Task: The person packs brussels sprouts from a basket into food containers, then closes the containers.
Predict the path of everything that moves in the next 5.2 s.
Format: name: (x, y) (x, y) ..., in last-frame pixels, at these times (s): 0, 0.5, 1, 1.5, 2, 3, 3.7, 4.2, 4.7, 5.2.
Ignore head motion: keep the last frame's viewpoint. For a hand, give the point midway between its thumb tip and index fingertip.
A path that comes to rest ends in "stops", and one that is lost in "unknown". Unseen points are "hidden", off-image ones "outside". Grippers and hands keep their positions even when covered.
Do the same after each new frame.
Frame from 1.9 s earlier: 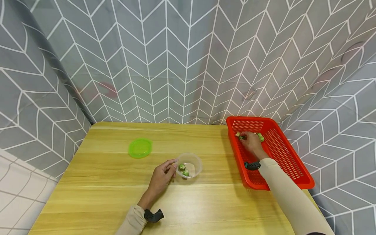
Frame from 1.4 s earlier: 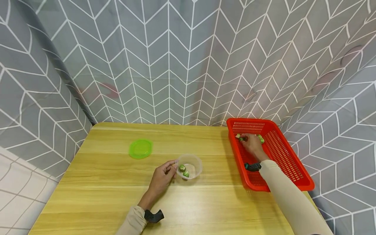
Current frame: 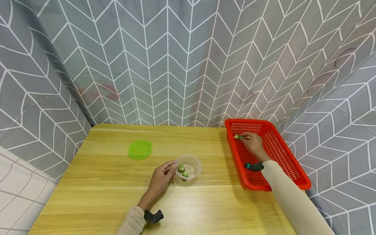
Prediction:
dark green brussels sprout: (240, 138) (240, 136) (240, 136) (238, 135) (235, 135) (222, 139) (210, 149) (201, 155) (192, 161) (185, 165)
right hand: (241, 138) (241, 136) (241, 136) (239, 135) (235, 135) (222, 140) (210, 150) (200, 157) (191, 162) (184, 167)

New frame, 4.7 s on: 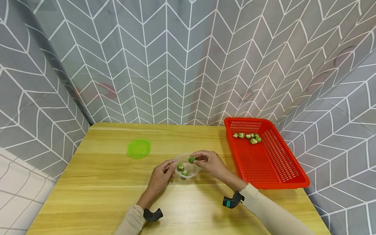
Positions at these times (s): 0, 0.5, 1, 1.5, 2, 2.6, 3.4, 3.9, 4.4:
dark green brussels sprout: (192, 159) (185, 164) (181, 169) stops
right hand: (191, 161) (183, 165) (179, 169) (178, 172) (178, 172) (180, 169) (190, 162) (199, 156) (207, 152)

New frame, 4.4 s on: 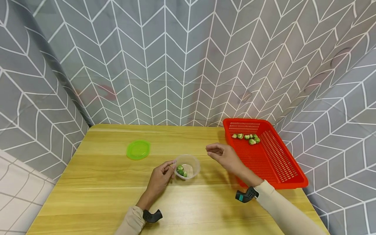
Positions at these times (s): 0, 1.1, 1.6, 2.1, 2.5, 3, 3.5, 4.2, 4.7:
right hand: (206, 152) (225, 143) (235, 139) (244, 137) (249, 136) (251, 137) (252, 139) (252, 141) (252, 142)

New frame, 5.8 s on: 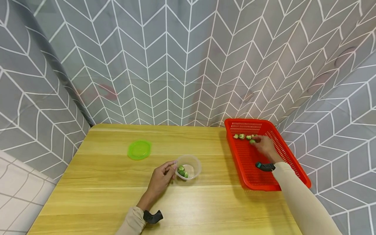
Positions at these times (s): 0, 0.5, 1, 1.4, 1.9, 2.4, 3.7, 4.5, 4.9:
light green brussels sprout: (252, 142) (252, 140) (246, 135) (241, 134) (234, 135) (224, 138) (199, 155) (186, 163) (185, 166)
right hand: (252, 142) (252, 140) (247, 135) (241, 134) (233, 135) (223, 139) (198, 156) (185, 165) (183, 168)

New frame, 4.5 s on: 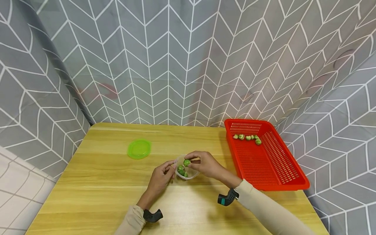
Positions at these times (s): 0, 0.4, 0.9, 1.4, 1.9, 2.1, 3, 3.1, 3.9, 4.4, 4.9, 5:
right hand: (185, 164) (184, 167) (183, 169) (184, 167) (187, 164) (189, 163) (202, 156) (204, 155) (222, 144) (233, 140) (245, 136) (248, 136)

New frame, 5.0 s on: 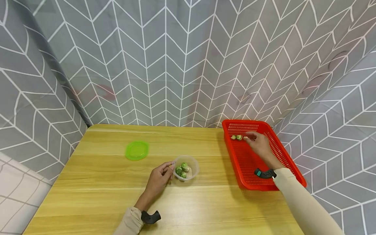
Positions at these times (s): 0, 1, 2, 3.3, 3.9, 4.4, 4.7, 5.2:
light green brussels sprout: (256, 142) (256, 142) (255, 141) (255, 141) (251, 139) (246, 138) (244, 138) (239, 136)
right hand: (245, 136) (256, 138) (256, 141) (256, 142) (252, 140) (246, 138) (244, 138) (240, 136)

